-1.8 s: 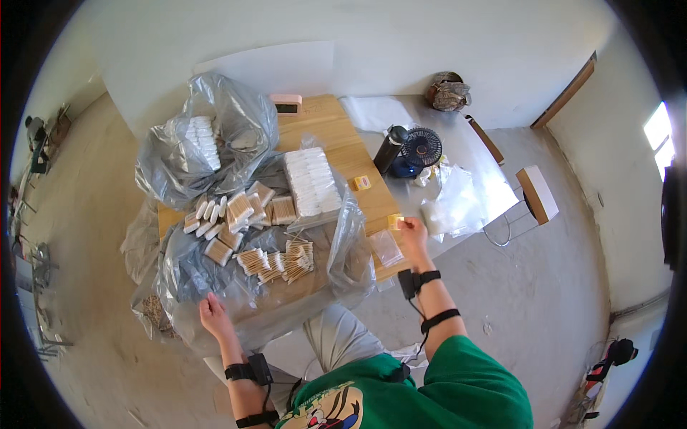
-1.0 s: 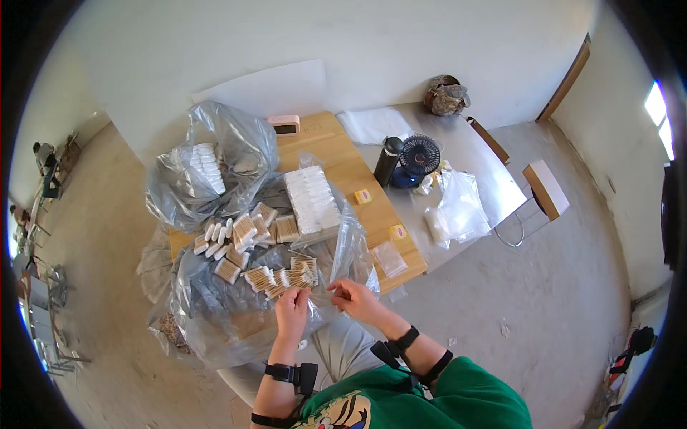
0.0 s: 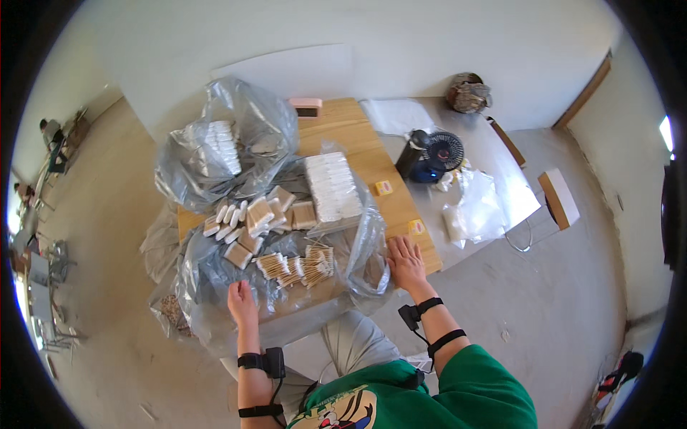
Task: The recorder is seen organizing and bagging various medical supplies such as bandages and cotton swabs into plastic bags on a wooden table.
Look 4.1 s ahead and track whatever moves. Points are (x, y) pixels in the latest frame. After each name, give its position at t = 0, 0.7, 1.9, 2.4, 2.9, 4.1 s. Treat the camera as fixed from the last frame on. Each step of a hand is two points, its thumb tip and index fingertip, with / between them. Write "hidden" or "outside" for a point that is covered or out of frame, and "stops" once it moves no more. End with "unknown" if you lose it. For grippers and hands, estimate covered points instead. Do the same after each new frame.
clear cotton swab packet: (238, 255) (249, 243) (275, 289) (270, 302) (275, 306) (270, 290)
bunch of cotton swabs: (238, 255) (249, 243) (276, 289) hidden hidden (272, 289)
left hand: (243, 283)/(243, 286) (245, 259)/(235, 242) (259, 289)/(267, 288) (267, 295)/(274, 297) (277, 300)/(278, 305) (260, 294)/(257, 292)
right hand: (391, 259)/(396, 241) (389, 260)/(395, 241) (292, 274)/(292, 275) (282, 303)/(273, 296) (286, 305)/(276, 295) (292, 283)/(286, 276)

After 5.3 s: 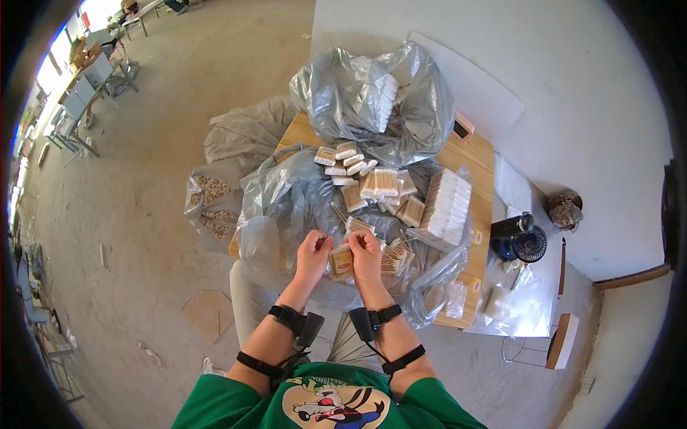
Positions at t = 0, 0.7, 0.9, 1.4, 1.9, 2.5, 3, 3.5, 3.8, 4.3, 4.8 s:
clear cotton swab packet: (341, 260) (337, 254) (340, 254) (320, 247) (321, 250) (327, 254) (344, 265) (442, 306) (457, 298) stops
yellow paper label: (342, 258) (340, 254) (342, 254) (322, 246) (329, 249) (449, 283) (468, 282) (475, 284) stops
bunch of cotton swabs: (342, 262) (343, 255) (346, 255) (370, 244) (383, 241) (383, 241) (383, 241) hidden hidden hidden hidden
left hand: (331, 239)/(329, 242) (329, 239)/(326, 248) (330, 238)/(322, 247) (311, 230)/(305, 239) (306, 232)/(303, 239) (310, 231)/(307, 240) (329, 239)/(326, 249) (438, 286)/(432, 288) (406, 250)/(402, 252) (344, 227)/(341, 215) (339, 231)/(336, 213)
right hand: (352, 235)/(350, 236) (358, 239)/(355, 245) (362, 236)/(357, 244) (391, 220)/(395, 219) (342, 242)/(338, 241) (448, 284)/(454, 282) (471, 284)/(477, 284) (440, 311)/(444, 306) (454, 305)/(460, 306) (447, 297)/(460, 289) (453, 291)/(466, 281)

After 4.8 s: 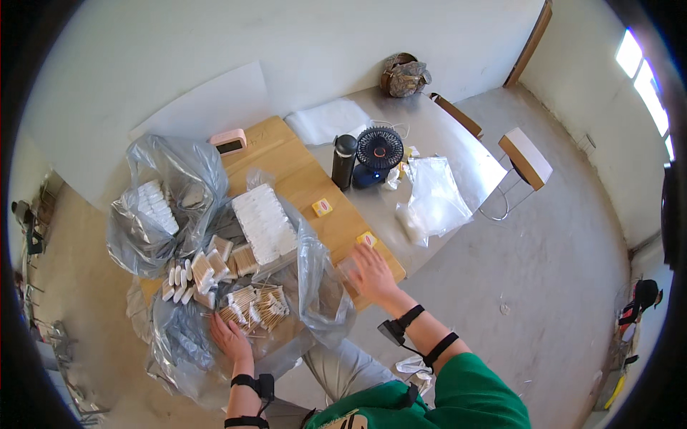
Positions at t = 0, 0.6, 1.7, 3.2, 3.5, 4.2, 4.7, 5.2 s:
clear cotton swab packet: (245, 260) (245, 260) (245, 260) (248, 261) (252, 312) (252, 344) stops
yellow paper label: hidden hidden hidden (247, 262) (252, 314) hidden hidden hidden
bunch of cotton swabs: (245, 260) (245, 260) (245, 260) (247, 261) (251, 314) hidden hidden hidden
left hand: (230, 322)/(216, 313) (231, 325)/(217, 316) (234, 325)/(218, 317) (232, 340)/(218, 335) (227, 334)/(229, 329) (246, 342)/(250, 346) (251, 342)/(253, 349) (248, 346)/(248, 350)
right hand: (354, 268)/(356, 247) (371, 200)/(369, 189) (365, 221)/(360, 207) (250, 260)/(245, 248) (254, 305)/(253, 293) (251, 343)/(241, 334) (255, 345)/(242, 336) (252, 336)/(245, 329)

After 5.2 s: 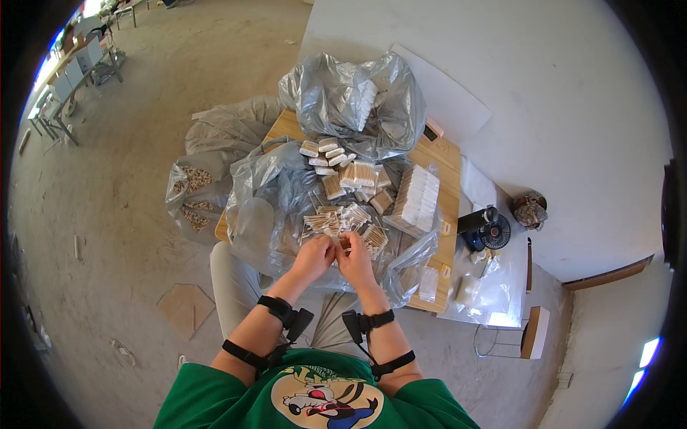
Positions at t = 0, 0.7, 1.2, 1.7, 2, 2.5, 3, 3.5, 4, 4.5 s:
clear cotton swab packet: (336, 252) (342, 240) (331, 246) (337, 242) (334, 246) (329, 245) (309, 229) (318, 231) (316, 237) (336, 249)
yellow paper label: hidden hidden hidden hidden hidden hidden (312, 229) (338, 237) (425, 262) (438, 270)
bunch of cotton swabs: hidden (342, 245) (331, 253) (337, 244) (335, 247) (331, 246) (361, 234) (369, 233) stops
left hand: (334, 249)/(329, 250) (331, 238)/(326, 234) (329, 239)/(323, 236) (322, 231)/(317, 238) (322, 230)/(315, 238) (319, 231)/(314, 236) (296, 216)/(292, 223) (297, 214)/(296, 226) (296, 219)/(294, 231) (320, 228)/(320, 238)
right hand: (343, 245)/(346, 237) (357, 243)/(357, 236) (337, 231)/(336, 233) (358, 231)/(347, 237) (353, 234)/(350, 240) (349, 230)/(347, 238) (377, 222)/(382, 221) (345, 239)/(342, 233) (427, 269)/(425, 266) (439, 273)/(441, 272)

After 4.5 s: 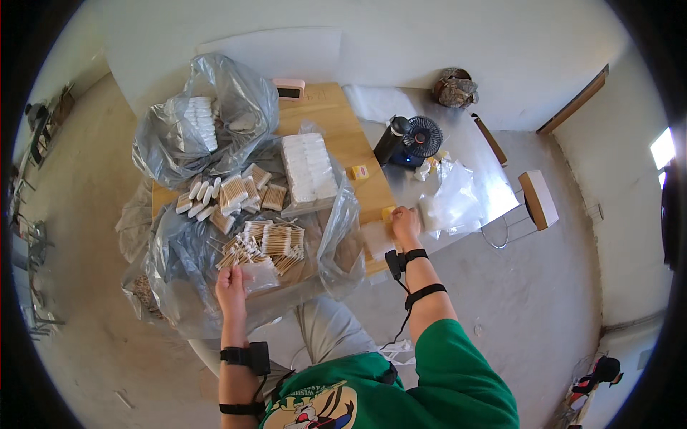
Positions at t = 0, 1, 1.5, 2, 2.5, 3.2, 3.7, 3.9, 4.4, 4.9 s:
clear cotton swab packet: (259, 276) (376, 237) stops
clear cotton swab packet: (233, 193) (233, 193) (233, 193) (236, 190) (252, 248) (248, 291) (250, 289) (252, 289) (248, 288) (245, 274)
bunch of cotton swabs: (233, 193) (233, 193) (233, 193) (236, 190) (253, 250) hidden hidden hidden hidden (245, 275)
left hand: (235, 265)/(241, 274) (220, 264)/(216, 262) (235, 262)/(222, 252) (235, 263)/(223, 253) (233, 259)/(227, 253) (257, 274)/(262, 282) (262, 277)/(264, 281) (262, 277)/(264, 280) (260, 281)/(258, 285) (248, 278)/(240, 281)
right hand: (394, 215)/(396, 212) (388, 234)/(393, 226) (380, 231)/(380, 217) (256, 193)/(255, 186) (276, 242)/(277, 228) (267, 276)/(261, 263) (266, 281)/(260, 266) (266, 281)/(261, 267) (265, 273)/(263, 260) (278, 260)/(274, 252)

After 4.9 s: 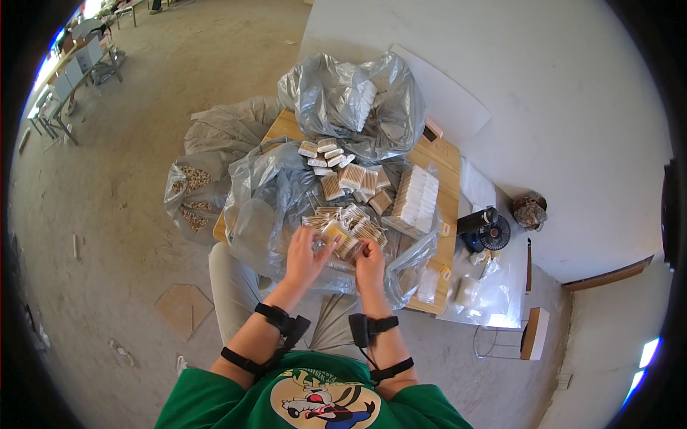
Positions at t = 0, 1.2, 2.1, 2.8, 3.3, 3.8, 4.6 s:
clear cotton swab packet: (341, 241) (331, 249) (331, 242) (329, 242) (317, 226) (295, 214) (330, 242)
yellow paper label: (336, 236) (332, 256) (339, 246) (334, 244) (324, 230) (299, 216) (330, 244)
bunch of cotton swabs: (341, 242) (332, 255) (338, 246) (334, 246) (340, 232) (352, 221) (353, 220)
left hand: (331, 245)/(323, 244) (325, 238)/(320, 239) (327, 234)/(322, 236) (321, 232)/(319, 240) (301, 219)/(297, 228) (278, 207)/(277, 215) (311, 224)/(306, 227)
right hand: (354, 249)/(355, 241) (343, 235)/(340, 238) (357, 234)/(350, 235) (354, 232)/(344, 238) (357, 217)/(355, 225) (370, 213)/(374, 214) (344, 239)/(339, 240)

